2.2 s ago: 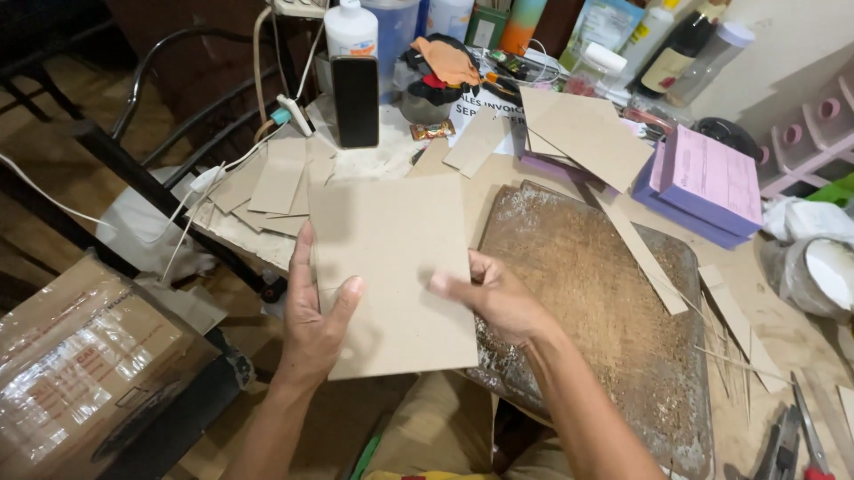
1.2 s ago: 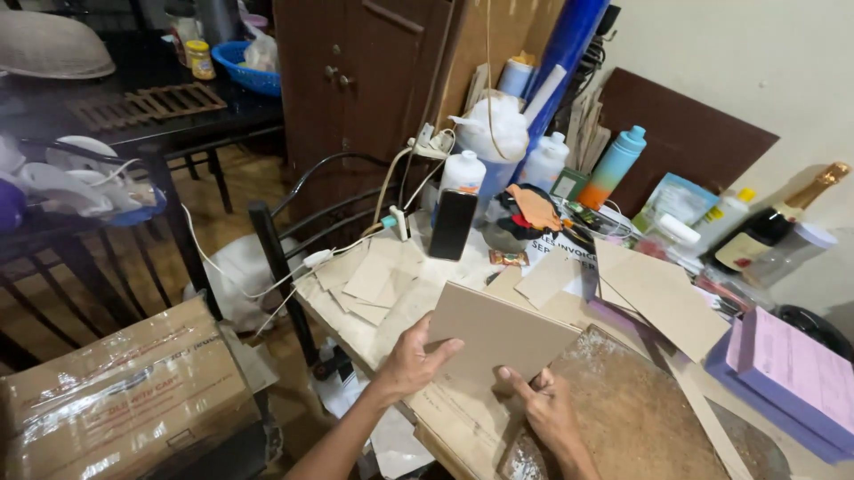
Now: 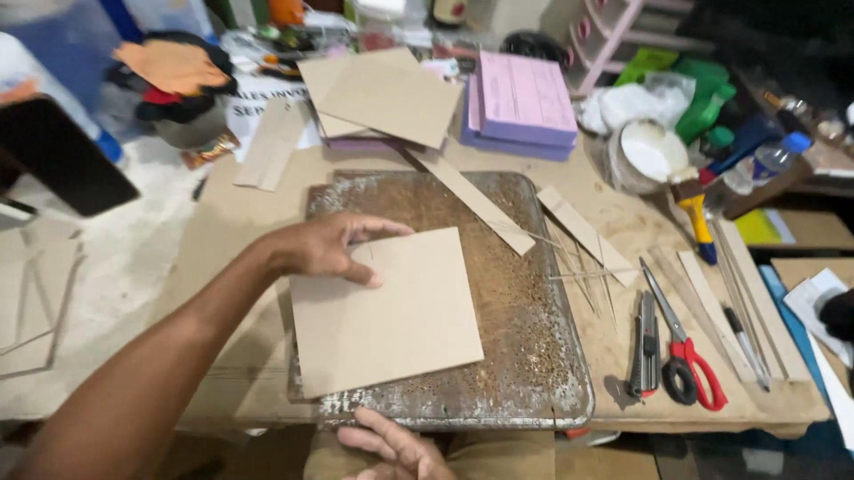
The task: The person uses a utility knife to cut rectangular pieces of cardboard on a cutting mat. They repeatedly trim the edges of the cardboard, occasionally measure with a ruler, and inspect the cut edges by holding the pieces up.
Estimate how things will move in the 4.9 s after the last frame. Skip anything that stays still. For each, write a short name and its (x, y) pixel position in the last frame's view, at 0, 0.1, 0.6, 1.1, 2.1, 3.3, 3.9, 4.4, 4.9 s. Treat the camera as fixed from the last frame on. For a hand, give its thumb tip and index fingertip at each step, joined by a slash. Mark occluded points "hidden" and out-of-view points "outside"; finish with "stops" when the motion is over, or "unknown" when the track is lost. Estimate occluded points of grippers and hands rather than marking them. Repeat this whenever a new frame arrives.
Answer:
utility knife: (646, 344) (646, 344) (646, 344) (643, 315) (483, 273) (466, 283) (494, 396) (482, 284) (461, 255)
left hand: (377, 284)/(413, 230) (381, 277)/(411, 230) (377, 282)/(393, 237) (416, 300)/(406, 273) (445, 326)/(431, 235) (445, 330)/(430, 236) stops
right hand: (425, 457)/(364, 414) (372, 473)/(370, 411) (361, 416)/(384, 356) (627, 330)/(632, 337) (491, 309)/(493, 273) (472, 321)/(472, 281) (498, 469)/(495, 412) (488, 327)/(492, 286) (469, 285)/(472, 250)

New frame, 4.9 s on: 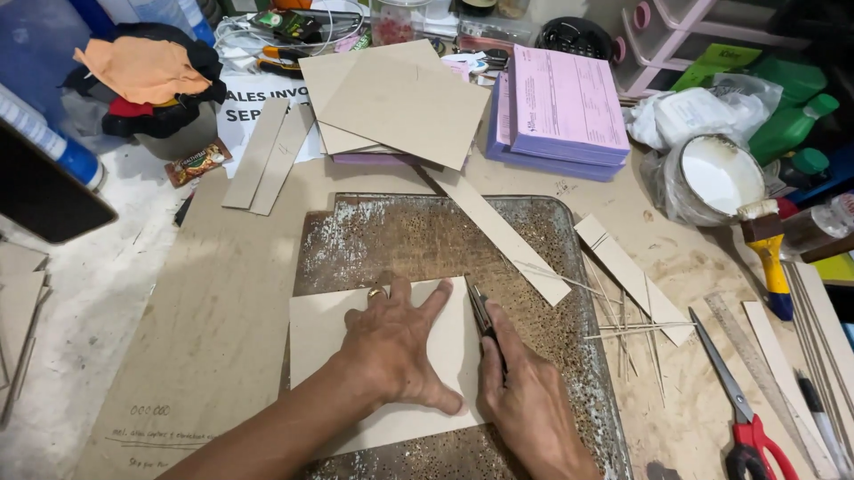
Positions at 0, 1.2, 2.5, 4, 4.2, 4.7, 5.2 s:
utility knife: (483, 320) (515, 459) (483, 315) (603, 453) (524, 394) (482, 318) (483, 315)
right hand: (490, 346)/(496, 300) outside/(506, 479) (490, 348)/(497, 299) outside/(600, 434) (538, 439)/(543, 388) (489, 347)/(497, 302) (490, 347)/(497, 300)

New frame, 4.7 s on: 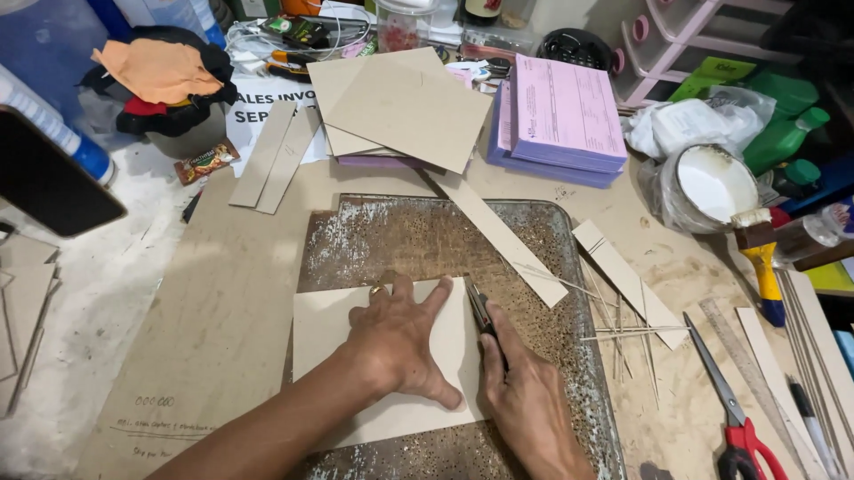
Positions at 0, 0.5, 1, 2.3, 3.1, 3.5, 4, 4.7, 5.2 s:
cardboard sheet with pen mark: (388, 364) (389, 362) (388, 363) (397, 351) (393, 357) (391, 360) (241, 420) (359, 449) (211, 424)
plain cardboard sheet: hidden hidden hidden hidden hidden hidden outside outside (350, 386)
utility knife: (482, 317) (482, 314) (481, 315) (661, 391) (675, 422) stops
clear plastic ruler: (738, 365) (738, 365) (738, 365) (738, 365) (738, 365) (738, 365) (804, 391) outside (303, 476)
left hand: (460, 410)/(448, 279) (460, 411)/(448, 280) (459, 411)/(448, 280) (410, 375)/(394, 293) (327, 359)/(346, 278) (322, 348)/(320, 307) outside/(173, 449) outside/(298, 471) outside/(143, 475)
right hand: (488, 345)/(497, 302) (489, 345)/(497, 300) (490, 347)/(497, 300) (664, 424)/(661, 400) (778, 439)/(789, 426) (779, 432)/(784, 430) (792, 436)/(809, 418) outside (401, 417)/(392, 306)

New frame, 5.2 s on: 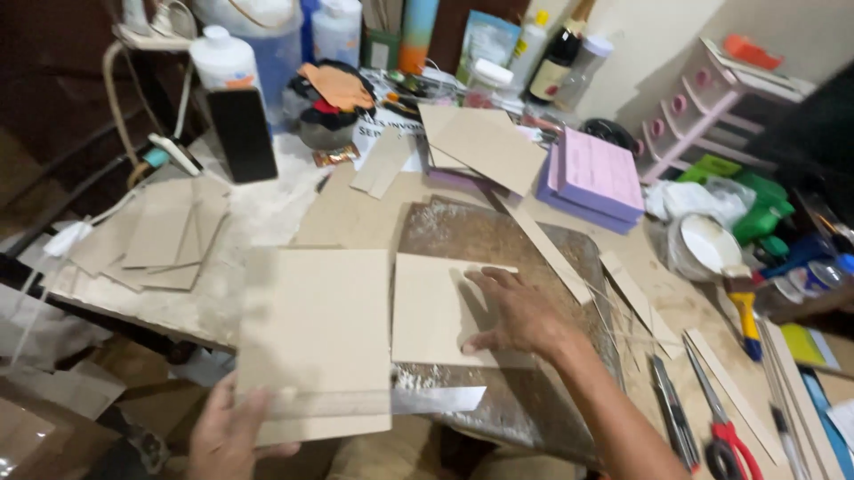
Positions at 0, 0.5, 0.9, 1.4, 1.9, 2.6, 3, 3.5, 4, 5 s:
cardboard sheet with pen mark: (316, 341) (211, 373) (313, 317) (494, 342) (537, 346) (506, 349) (522, 333) (523, 334) (523, 336) (546, 343)
plain cardboard sheet: (451, 309) (470, 280) (487, 164) stops
clear plastic ruler: (374, 401) (292, 431) (378, 371) (536, 432) (561, 434) (530, 445) (533, 431) (527, 430) (525, 425) (549, 433)
left hand: (261, 392)/(258, 370) (191, 421)/(183, 403) (266, 373)/(258, 354) (445, 409)/(433, 366) (479, 430)/(462, 374) (451, 413)/(421, 353) (457, 398)/(419, 368) (458, 397)/(417, 364) (461, 395)/(423, 368) (473, 409)/(440, 372)
right hand: (470, 354)/(470, 276) (523, 248)/(510, 243) (511, 219)/(516, 187) (571, 427)/(566, 408) (608, 437)/(586, 438) (571, 470)/(574, 439) (574, 462)/(580, 432) (571, 463)/(577, 438) (565, 460)/(571, 435) (584, 451)/(584, 423)

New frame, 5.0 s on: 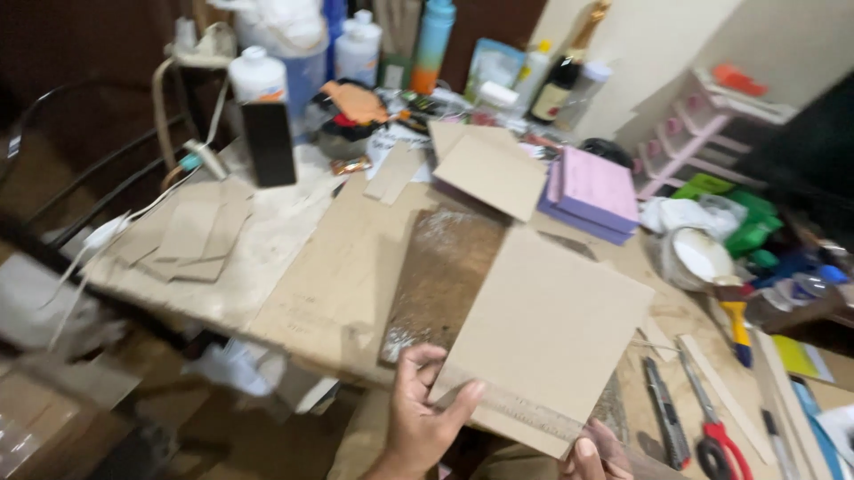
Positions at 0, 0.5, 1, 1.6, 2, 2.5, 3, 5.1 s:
cardboard sheet with pen mark: (544, 336) (489, 393) (510, 421) (490, 432) (487, 435) (485, 434) (486, 421) (540, 358)
plain cardboard sheet: (491, 175) (491, 175) (491, 175) (491, 175) (491, 175) (491, 175) (491, 175) (498, 221)
clear plastic ruler: (547, 421) (607, 412) (584, 398) (559, 395) (557, 395) (554, 393) (620, 424) hidden
left hand: (476, 389)/(446, 355) (448, 354)/(434, 296) (471, 367)/(457, 335) (455, 360)/(441, 331) (455, 358)/(439, 331) (456, 359)/(439, 330) (450, 360)/(430, 325) (461, 172)/(466, 175)
right hand: (582, 443)/(581, 417) (644, 443)/(646, 419) (608, 414)/(605, 396) (590, 421)/(592, 404) (587, 419)/(584, 402) (586, 416)/(584, 400) (618, 421)/(614, 421) (618, 377)/(611, 367)

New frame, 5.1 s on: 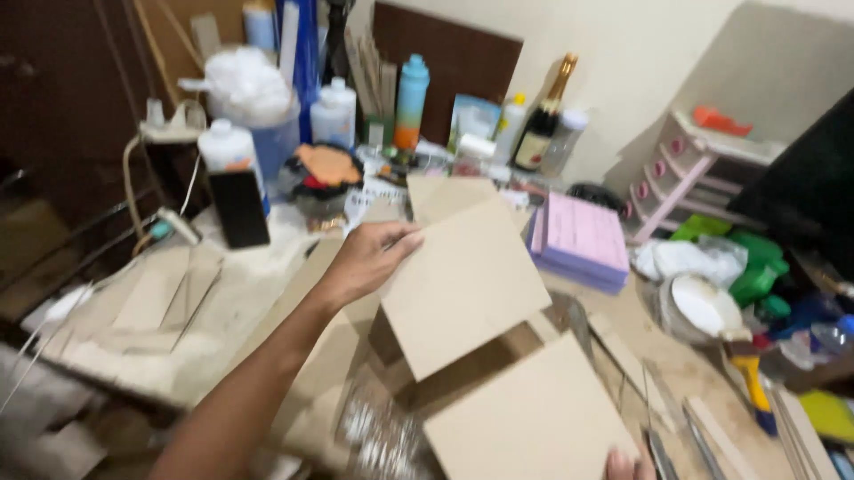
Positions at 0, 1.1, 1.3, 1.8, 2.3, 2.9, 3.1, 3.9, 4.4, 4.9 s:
cardboard sheet with pen mark: (534, 427) (401, 345) (329, 316) (281, 349) (283, 355) (277, 421) (304, 422) (350, 412) (323, 444) (332, 450)
plain cardboard sheet: (463, 285) (316, 363) hidden hidden hidden hidden hidden hidden hidden hidden
left hand: (420, 236)/(429, 237) (348, 409)/(350, 378) (224, 358)/(196, 316) (226, 349)/(217, 324) (227, 357)/(227, 335) (197, 420)/(145, 368) (216, 425)/(166, 367) (239, 426)/(211, 372) (249, 434)/(213, 380) (259, 437)/(226, 380)
right hand: (621, 452)/(614, 438) (449, 414)/(454, 428) (386, 349)/(383, 360) (330, 342)/(351, 305) (341, 343)/(365, 354) (355, 389)/(358, 369) (382, 391)/(386, 368) (431, 385)/(440, 368) (395, 419)/(397, 396) (409, 440)/(441, 474)

